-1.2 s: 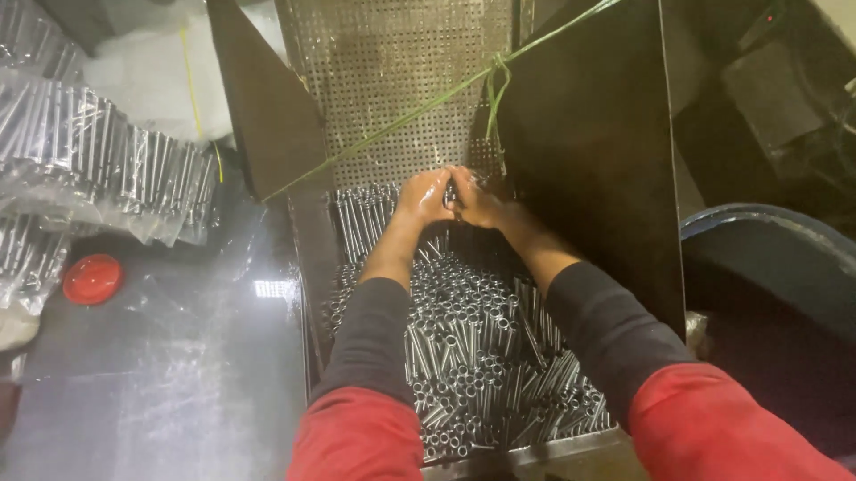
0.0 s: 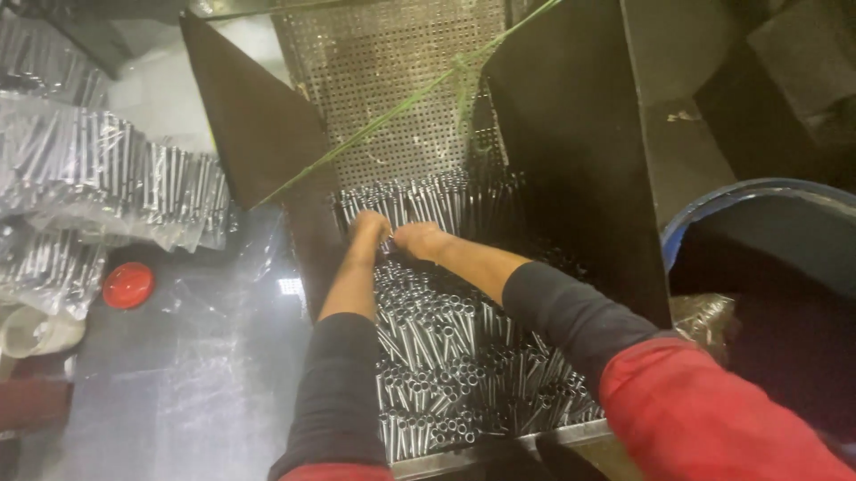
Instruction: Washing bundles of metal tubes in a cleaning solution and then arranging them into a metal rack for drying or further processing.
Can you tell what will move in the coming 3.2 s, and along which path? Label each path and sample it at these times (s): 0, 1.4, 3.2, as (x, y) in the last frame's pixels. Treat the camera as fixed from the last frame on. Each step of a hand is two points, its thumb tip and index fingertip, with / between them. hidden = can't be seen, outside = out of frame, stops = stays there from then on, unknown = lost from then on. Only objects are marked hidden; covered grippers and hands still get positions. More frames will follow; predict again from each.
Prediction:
small bunch of metal tubes: (389, 243) (487, 155) hidden
left hand: (379, 231)/(378, 230) (507, 156)/(504, 148) outside
right hand: (409, 243)/(405, 245) (496, 174)/(500, 159) unknown

